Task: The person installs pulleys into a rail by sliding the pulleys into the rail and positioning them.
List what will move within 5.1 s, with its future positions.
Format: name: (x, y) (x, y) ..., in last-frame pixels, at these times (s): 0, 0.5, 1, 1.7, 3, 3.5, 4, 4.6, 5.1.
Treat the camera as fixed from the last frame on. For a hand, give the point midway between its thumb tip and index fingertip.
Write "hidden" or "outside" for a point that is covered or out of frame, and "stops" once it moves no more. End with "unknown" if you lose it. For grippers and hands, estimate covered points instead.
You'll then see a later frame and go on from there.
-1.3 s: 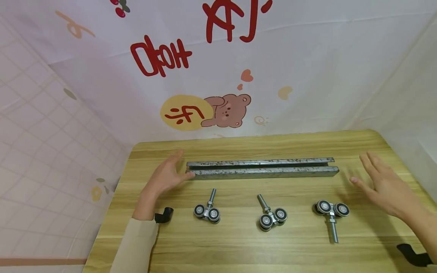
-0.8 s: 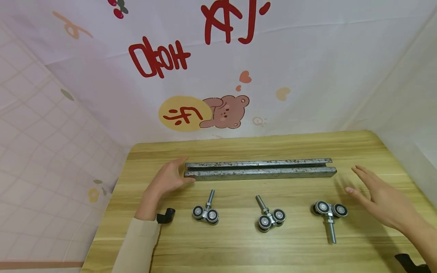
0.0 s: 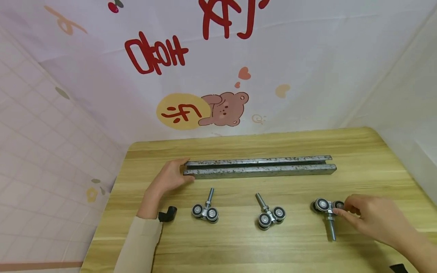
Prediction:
metal four-wheel pulley with bolt: (329, 212) (329, 212) (329, 212) (330, 208) (322, 193) (321, 191) (321, 191) (328, 190) (334, 189)
right hand: (343, 217) (342, 237) (336, 243) (348, 234) (335, 192) (331, 188) (331, 187) (339, 185) (345, 183)

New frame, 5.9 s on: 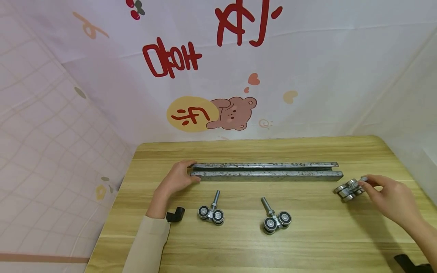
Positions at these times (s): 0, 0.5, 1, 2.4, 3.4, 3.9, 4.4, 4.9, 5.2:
metal four-wheel pulley with bolt: (351, 189) (357, 185) (360, 180) (354, 171) (349, 170) (347, 170) (343, 170) (338, 168) (336, 168)
right hand: (364, 182) (372, 178) (376, 172) (368, 162) (360, 162) (358, 162) (353, 163) (346, 163) (345, 163)

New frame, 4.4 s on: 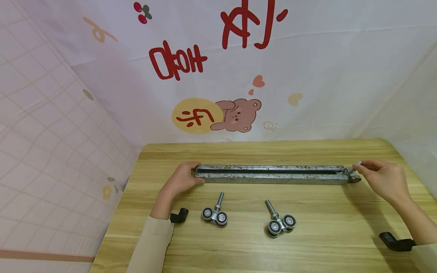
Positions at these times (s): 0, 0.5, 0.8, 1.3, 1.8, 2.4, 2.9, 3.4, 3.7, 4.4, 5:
metal four-wheel pulley with bolt: (349, 173) (344, 171) (342, 171) (338, 170) (334, 170) (328, 170) (323, 170) (319, 170) (315, 170) (306, 170) (299, 170)
right hand: (359, 166) (353, 166) (351, 166) (347, 165) (342, 166) (336, 165) (331, 166) (326, 166) (322, 166) (312, 165) (304, 166)

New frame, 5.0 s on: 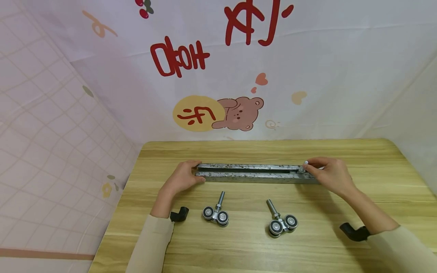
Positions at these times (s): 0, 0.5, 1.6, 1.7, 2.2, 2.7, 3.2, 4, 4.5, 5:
metal four-wheel pulley with bolt: (302, 170) (296, 169) (283, 169) (281, 169) (275, 169) (270, 169) (264, 168) (257, 169) (250, 169) (243, 169)
right hand: (306, 166) (300, 166) (286, 166) (284, 166) (278, 166) (272, 166) (266, 167) (258, 167) (251, 167) (244, 167)

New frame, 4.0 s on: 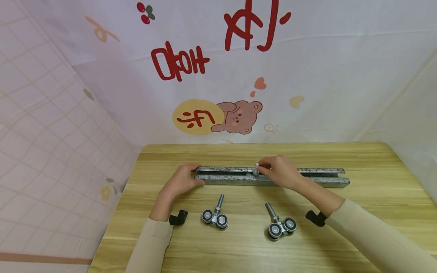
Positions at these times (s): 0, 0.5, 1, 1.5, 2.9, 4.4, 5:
metal four-wheel pulley with bolt: (256, 171) (249, 171) (242, 171) (237, 171) (221, 170) stops
right hand: (257, 169) (250, 170) (243, 169) (237, 169) (222, 168) (258, 187) (261, 204)

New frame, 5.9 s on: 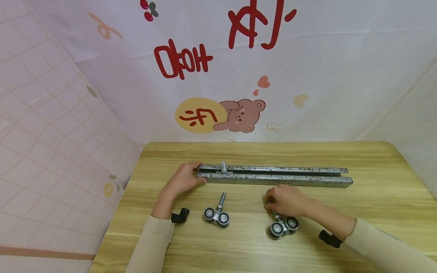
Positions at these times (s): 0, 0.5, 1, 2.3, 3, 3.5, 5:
metal four-wheel pulley with bolt: (281, 223) (284, 225) (286, 227) (287, 224) (288, 222) (293, 219) (313, 212)
right hand: (268, 209) (269, 207) (272, 207) (291, 222) (296, 221) (301, 218) (323, 209)

